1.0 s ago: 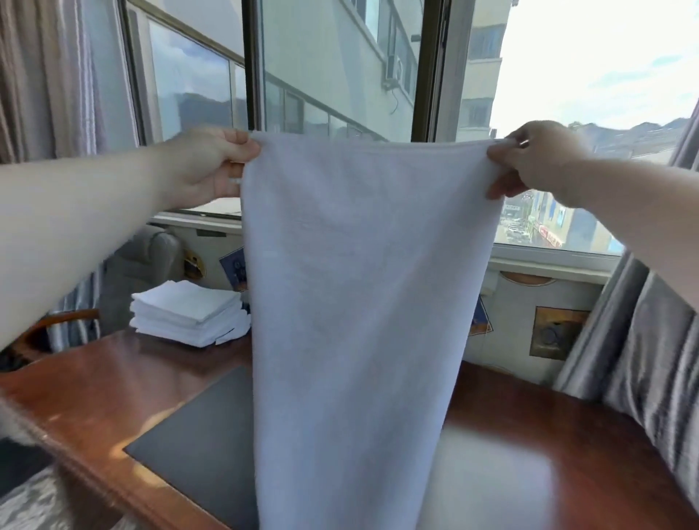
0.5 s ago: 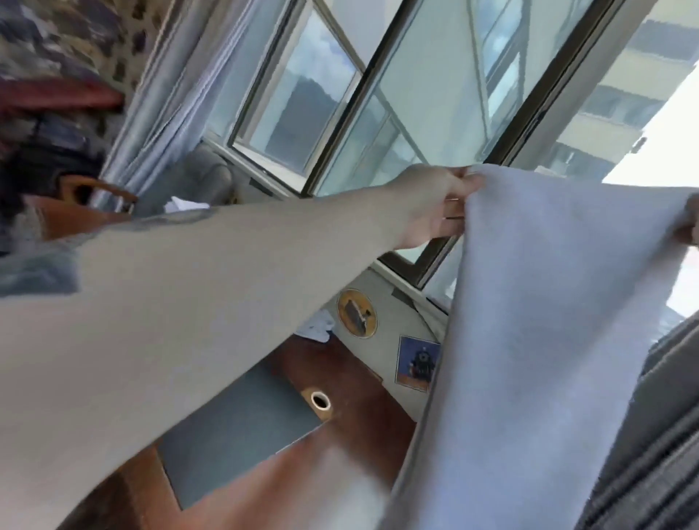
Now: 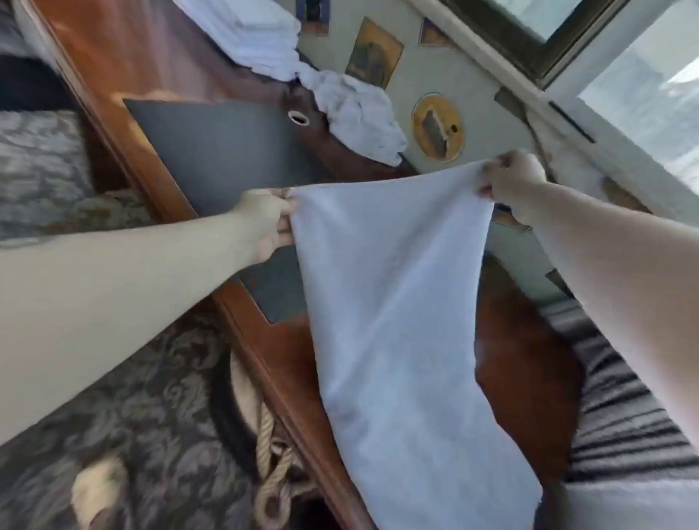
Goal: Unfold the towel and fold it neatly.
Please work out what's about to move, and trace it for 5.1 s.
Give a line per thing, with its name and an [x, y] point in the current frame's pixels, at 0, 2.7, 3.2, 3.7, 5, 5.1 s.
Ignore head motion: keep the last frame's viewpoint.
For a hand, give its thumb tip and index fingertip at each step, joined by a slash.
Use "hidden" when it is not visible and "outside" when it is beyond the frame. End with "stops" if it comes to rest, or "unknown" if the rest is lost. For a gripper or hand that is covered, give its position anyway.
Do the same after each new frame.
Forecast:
white towel: [399, 350] [215, 135] [210, 139] [226, 131] [238, 149] [239, 147]
left hand: [300, 204]/[311, 196] [221, 77]/[214, 77] [219, 79]/[223, 85] [207, 115]/[232, 115] [289, 227]/[297, 226] [287, 257]/[304, 234]
right hand: [486, 175]/[487, 173] [125, 65]/[128, 71] [110, 57]/[123, 65] [111, 106]/[120, 96] [293, 245]/[291, 248] [294, 237]/[297, 248]

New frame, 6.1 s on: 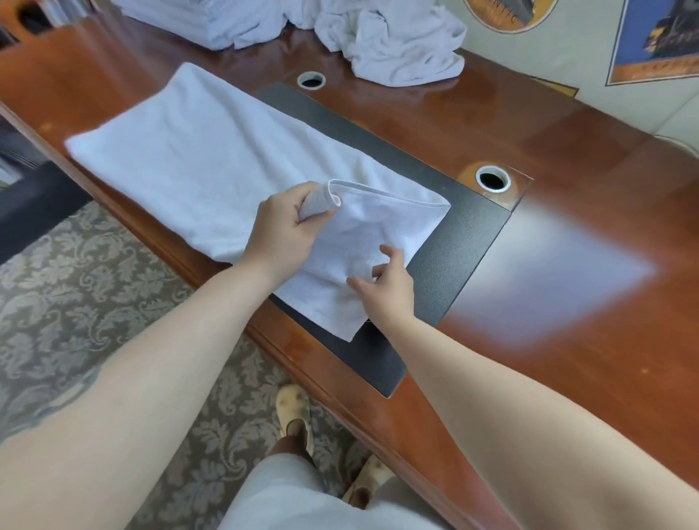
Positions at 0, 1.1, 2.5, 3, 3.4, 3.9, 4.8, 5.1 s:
white towel: [240, 186] [261, 200] [270, 205] [285, 207] [292, 209] stops
left hand: [337, 197]/[322, 222] [350, 348]/[344, 337] [374, 262]/[366, 237] [391, 267]/[382, 234] [387, 303]/[366, 262] [386, 296]/[357, 257] [356, 333]/[360, 280] [307, 294]/[321, 246]
right hand: [348, 276]/[380, 247] [350, 346]/[351, 338] [438, 195]/[421, 201] [452, 204]/[456, 214] [460, 239]/[476, 245] [365, 242]/[368, 214] [359, 318]/[365, 276] [313, 283]/[328, 248]

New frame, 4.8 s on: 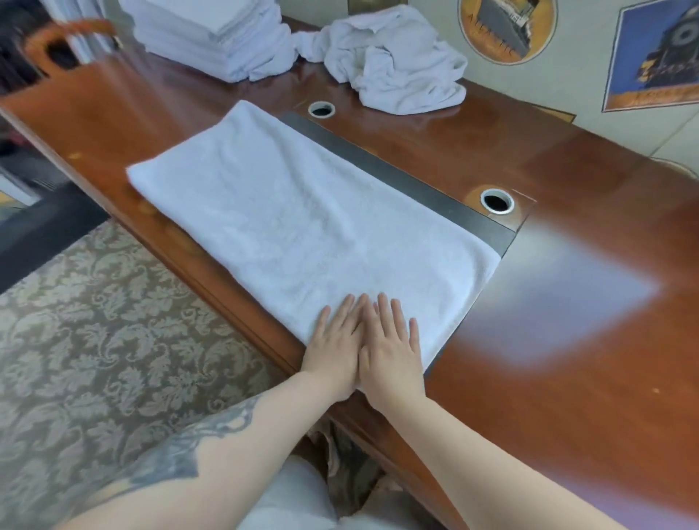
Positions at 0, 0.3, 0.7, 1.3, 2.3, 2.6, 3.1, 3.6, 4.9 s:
white towel: [311, 235] [311, 235] [311, 235] [311, 235] [309, 235] [308, 243] [323, 278] stops
left hand: [367, 352]/[370, 300] [318, 314]/[332, 267] [254, 250]/[258, 215] [225, 160]/[222, 136] [251, 110]/[262, 117] [246, 112]/[241, 116] [259, 156]/[286, 146] [268, 138]/[291, 128] [386, 283]/[425, 282]
right hand: [370, 338]/[375, 296] [325, 304]/[339, 269] [254, 249]/[277, 230] [227, 176]/[246, 156] [129, 155]/[134, 159] [107, 156]/[124, 163] [195, 156]/[225, 155] [276, 156]/[303, 160] [352, 315]/[392, 340]

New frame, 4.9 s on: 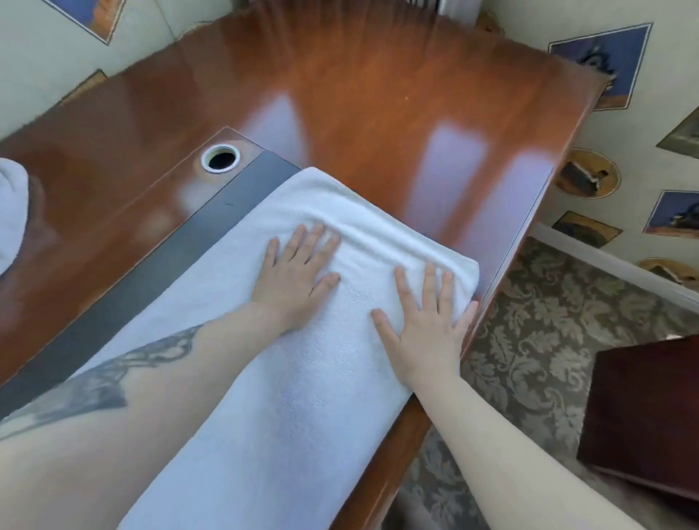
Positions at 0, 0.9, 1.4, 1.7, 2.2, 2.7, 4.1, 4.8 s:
white towel: [284, 393] [257, 381] [237, 387] [175, 457] [173, 477] [159, 501] outside outside
left hand: [333, 272]/[333, 232] [317, 197]/[326, 178] [253, 182]/[267, 176] unknown
right hand: [376, 308]/[402, 265] [435, 282]/[449, 266] [432, 309]/[444, 305] [337, 454]/[323, 458] outside [230, 521]/[241, 508] [325, 497]/[314, 489] outside

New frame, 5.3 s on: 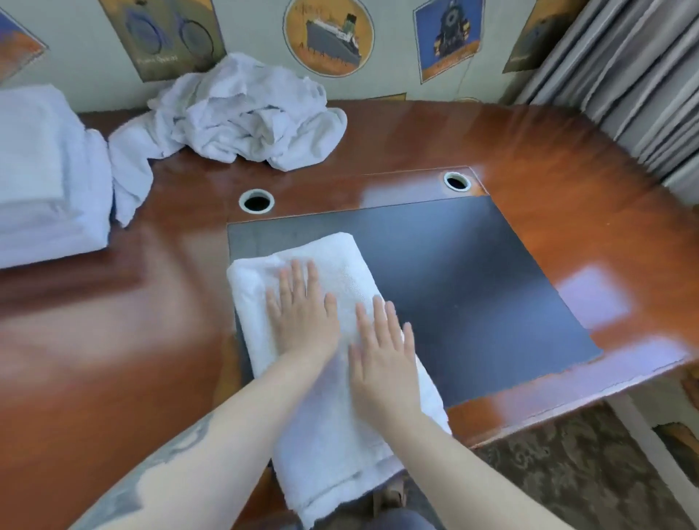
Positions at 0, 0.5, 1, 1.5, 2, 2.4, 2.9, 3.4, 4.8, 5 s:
white towel: [333, 372] [340, 358] [317, 362] [315, 353] [318, 357] [312, 346] [288, 332] [196, 347] outside outside
left hand: [324, 291]/[304, 262] [316, 332]/[267, 319] [263, 344]/[257, 304] [246, 374]/[205, 358] [323, 455]/[316, 470] [331, 390]/[332, 388] [294, 363]/[292, 362] [134, 349]/[161, 367] unknown
right hand: [355, 344]/[362, 303] [288, 304]/[261, 281] [386, 294]/[386, 263] [335, 297]/[316, 266] [406, 324]/[415, 332] [380, 327]/[372, 337] [340, 330]/[341, 335] [227, 311]/[254, 327] unknown

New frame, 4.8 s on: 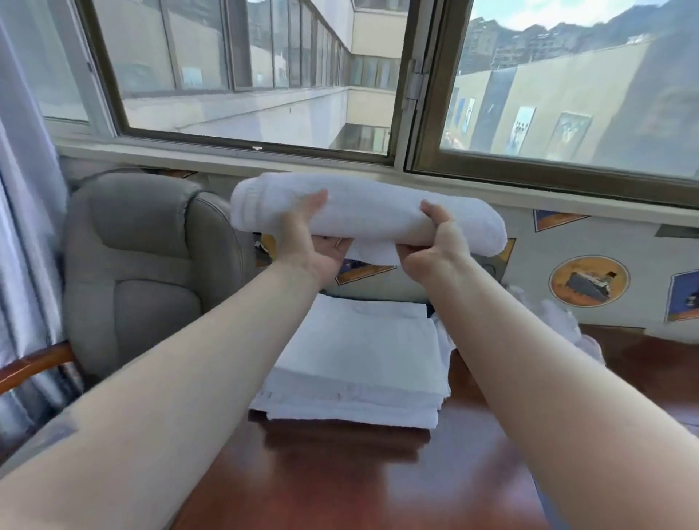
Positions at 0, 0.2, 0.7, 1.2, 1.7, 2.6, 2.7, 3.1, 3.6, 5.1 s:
white towel: [369, 213] [360, 270] [353, 340] stops
left hand: [333, 193]/[335, 200] [327, 290]/[325, 282] [312, 354]/[301, 349] [314, 316]/[304, 294] [334, 300]/[329, 289] [341, 325]/[333, 301] [340, 326]/[332, 302] [392, 349]/[384, 321] [490, 437]/[469, 408] [487, 453]/[468, 424]
right hand: [412, 197]/[414, 214] [395, 288]/[399, 287] [392, 362]/[416, 373] [400, 320]/[415, 303] [359, 299]/[366, 277] [361, 334]/[373, 311] [361, 334]/[372, 311] [417, 364]/[421, 337] [543, 433]/[534, 404] [491, 372]/[497, 363]

